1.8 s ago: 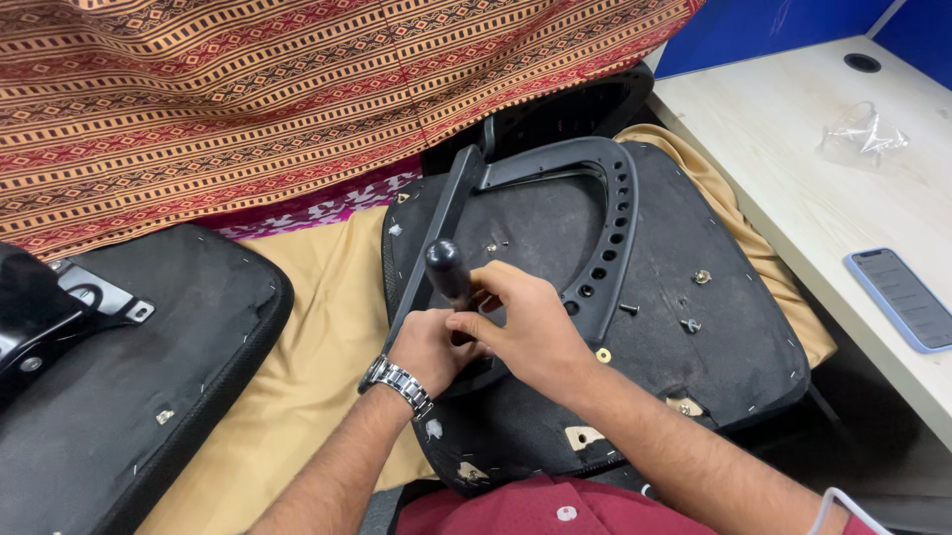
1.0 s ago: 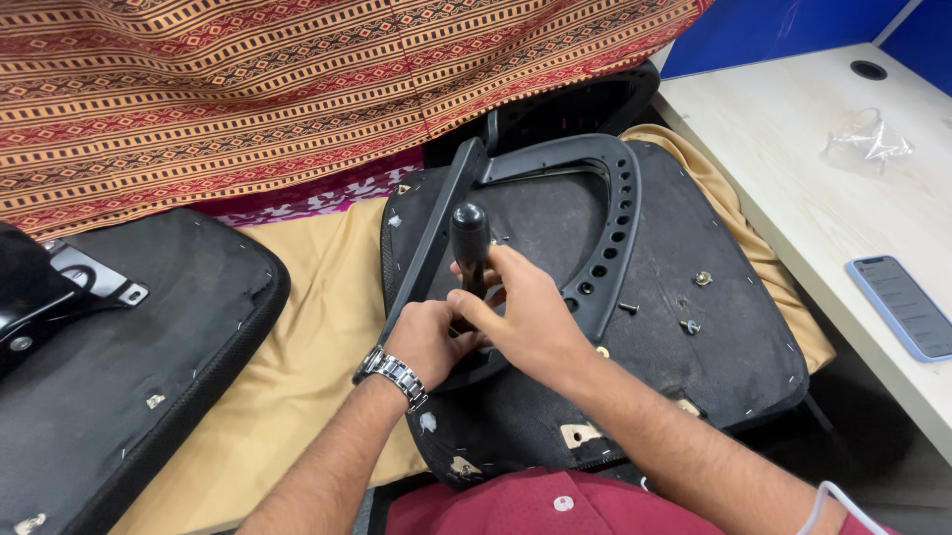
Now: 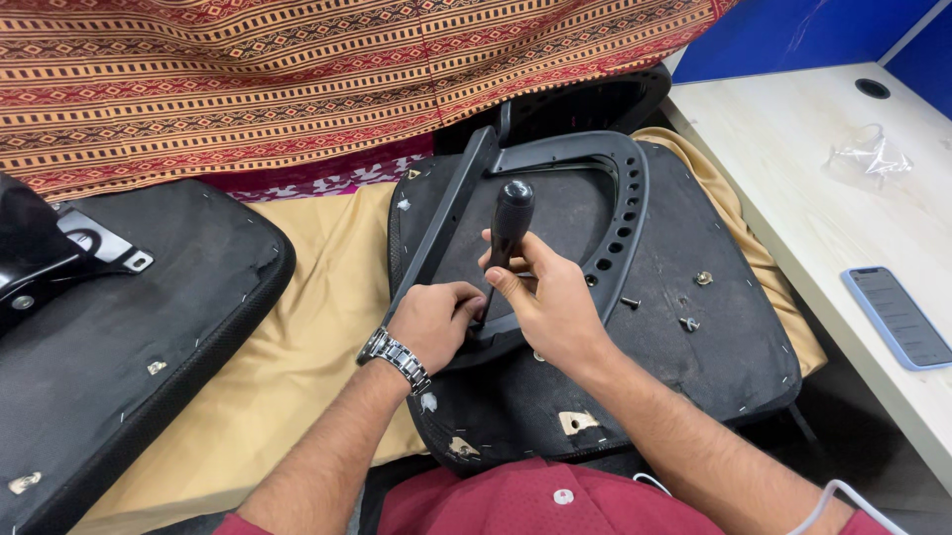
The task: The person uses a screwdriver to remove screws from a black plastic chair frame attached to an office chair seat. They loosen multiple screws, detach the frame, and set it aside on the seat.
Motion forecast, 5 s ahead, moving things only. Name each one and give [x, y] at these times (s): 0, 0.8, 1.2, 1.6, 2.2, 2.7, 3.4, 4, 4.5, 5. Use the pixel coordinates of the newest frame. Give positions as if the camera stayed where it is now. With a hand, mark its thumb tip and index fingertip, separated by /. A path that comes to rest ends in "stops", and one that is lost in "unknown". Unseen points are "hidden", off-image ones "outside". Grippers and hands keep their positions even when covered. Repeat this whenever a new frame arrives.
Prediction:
black-handled screwdriver: [503, 242] [488, 255] [490, 277] [458, 260] [464, 255] [483, 246] [489, 255] [483, 260] [469, 264] [473, 272]
left hand: [478, 302]/[478, 309] [483, 326]/[485, 306] [477, 327]/[479, 300] [477, 325]/[471, 310] [484, 315]/[477, 305] [481, 313]/[482, 300] [481, 312]/[484, 300] [481, 315]/[482, 307] [485, 320]/[486, 289] [472, 321]/[474, 312]
right hand: [490, 272]/[488, 234] [483, 290]/[466, 241] [459, 309]/[465, 274] [458, 308]/[463, 274] [464, 290]/[459, 252] [484, 286]/[473, 257] [481, 288]/[467, 251] [471, 298]/[481, 270] [460, 301]/[472, 269] [453, 314]/[459, 286]

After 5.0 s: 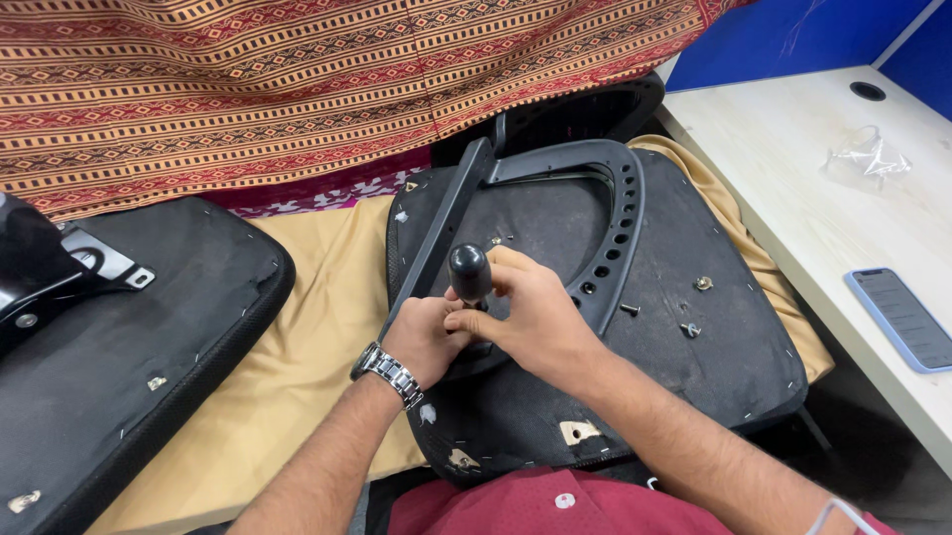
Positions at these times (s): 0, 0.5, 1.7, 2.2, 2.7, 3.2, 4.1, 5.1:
right hand: [452, 324]/[458, 296] [440, 330]/[453, 300] [463, 306]/[463, 275] [468, 308]/[459, 276] [457, 309]/[470, 271] [457, 316]/[465, 288] stops

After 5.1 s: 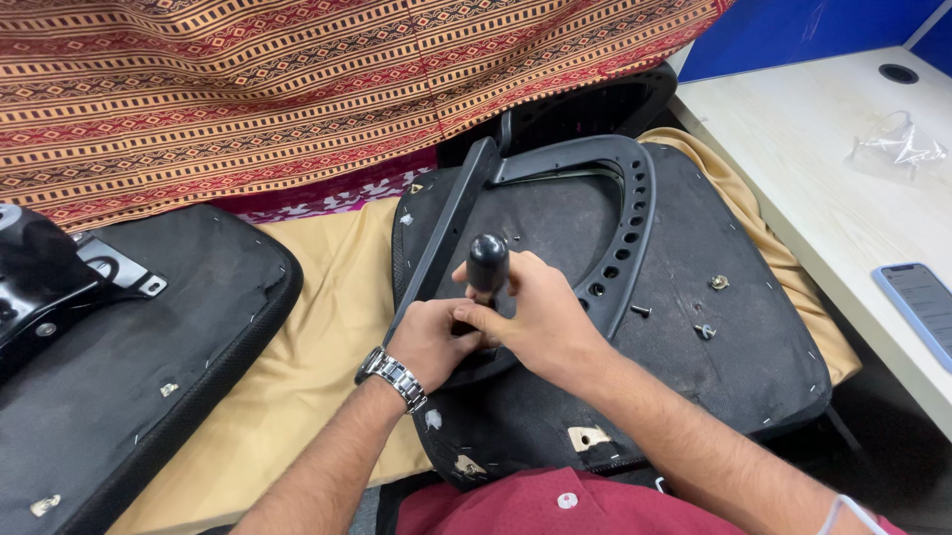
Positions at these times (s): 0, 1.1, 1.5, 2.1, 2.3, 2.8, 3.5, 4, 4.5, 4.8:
black-handled screwdriver: [486, 276] [492, 260] [489, 260] [482, 271] [478, 260] [487, 257] [486, 264] [491, 257] [489, 263] [480, 264]
left hand: [487, 337]/[487, 323] [489, 327]/[485, 315] [486, 321]/[488, 310] [491, 330]/[486, 313] [490, 321]/[490, 309] [488, 319]/[492, 309] [486, 320]/[488, 308] [482, 317]/[493, 292] [492, 323]/[495, 310] [495, 326]/[494, 305]
right hand: [463, 316]/[468, 283] [474, 299]/[475, 261] [485, 298]/[471, 258] [465, 308]/[468, 282] [479, 295]/[471, 267] [482, 292]/[477, 262] [477, 300]/[477, 272] [479, 291]/[478, 257] [477, 298]/[473, 258] [474, 297]/[472, 270]

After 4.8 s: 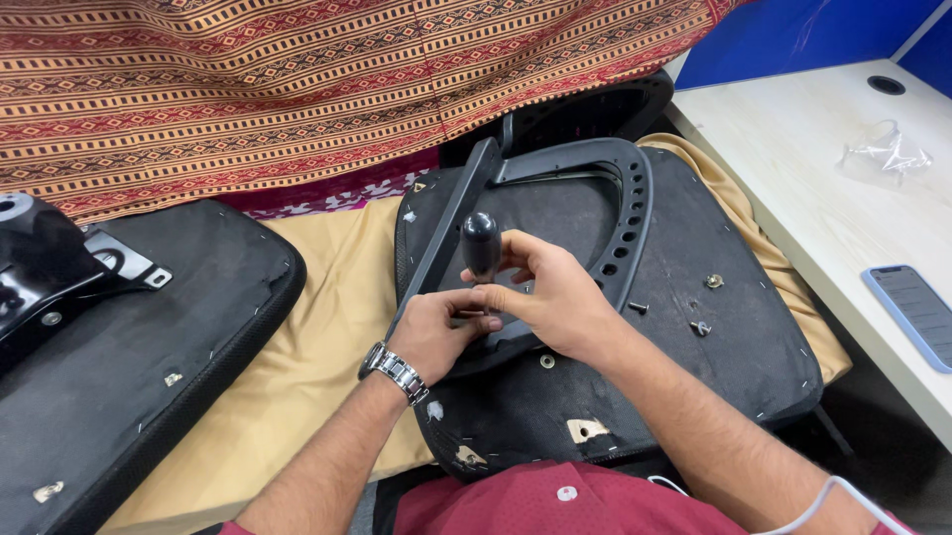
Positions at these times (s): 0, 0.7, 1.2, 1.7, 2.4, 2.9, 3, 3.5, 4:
black-handled screwdriver: [482, 260] [487, 262] [500, 262] [504, 261] [494, 253] [498, 258] [494, 256] [490, 250] [493, 248]
left hand: [496, 322]/[495, 302] [492, 325]/[483, 320] [497, 323]/[486, 314] [500, 322]/[494, 305] [497, 315]/[492, 301] [496, 321]/[483, 313] [500, 319]/[484, 309] [498, 315]/[498, 311] [496, 319]/[497, 309]
right hand: [476, 293]/[473, 267] [471, 307]/[472, 268] [476, 300]/[481, 268] [479, 296]/[482, 245] [478, 293]/[475, 246] [480, 294]/[479, 260] [481, 294]/[486, 264] [480, 286]/[484, 249] [490, 284]/[484, 251]

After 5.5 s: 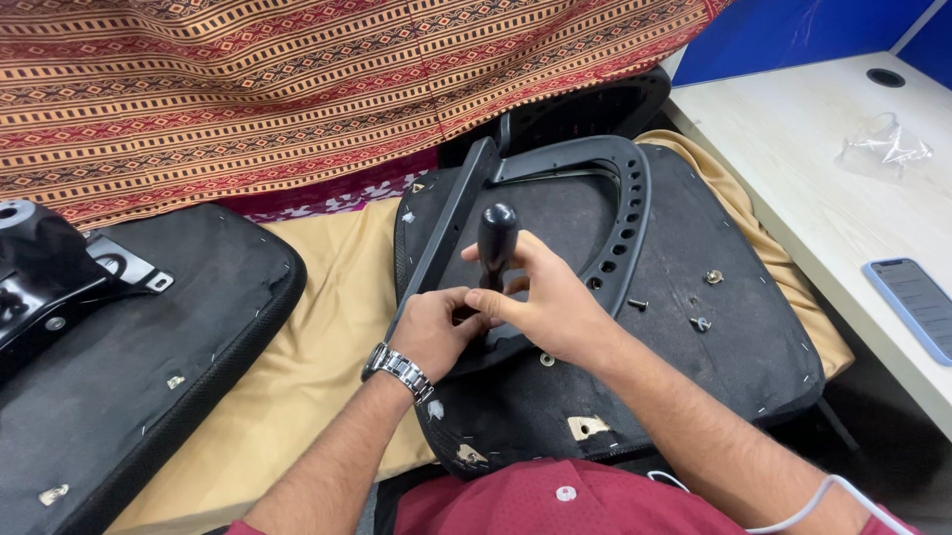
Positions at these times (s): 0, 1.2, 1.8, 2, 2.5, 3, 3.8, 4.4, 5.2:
left hand: [487, 319]/[486, 309] [498, 321]/[496, 307] [494, 321]/[486, 311] [497, 318]/[488, 307] [504, 315]/[500, 295] [493, 309]/[484, 303] [498, 320]/[491, 306] [496, 313]/[496, 305] [499, 317]/[494, 313]
right hand: [472, 299]/[473, 258] [482, 290]/[472, 259] [469, 295]/[475, 249] [472, 285]/[477, 244] [468, 289]/[468, 241] [472, 283]/[475, 241] [468, 292]/[474, 253] [480, 279]/[482, 234] [472, 283]/[480, 235]

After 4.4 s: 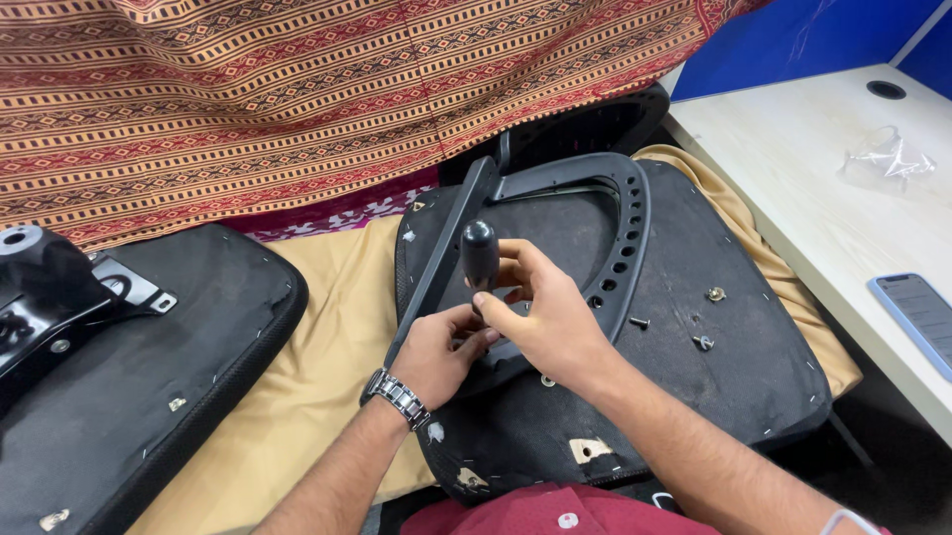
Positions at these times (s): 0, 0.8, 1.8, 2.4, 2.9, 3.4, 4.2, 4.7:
black-handled screwdriver: [480, 270] [487, 274] [498, 275] [494, 273] [498, 275] [485, 284] [497, 288] [484, 280]
right hand: [479, 301]/[481, 256] [470, 305]/[479, 257] [486, 310]/[469, 256] [472, 305]/[475, 261] [475, 311]/[481, 266] [473, 312]/[475, 272] [467, 317]/[473, 277] [470, 314]/[468, 280]

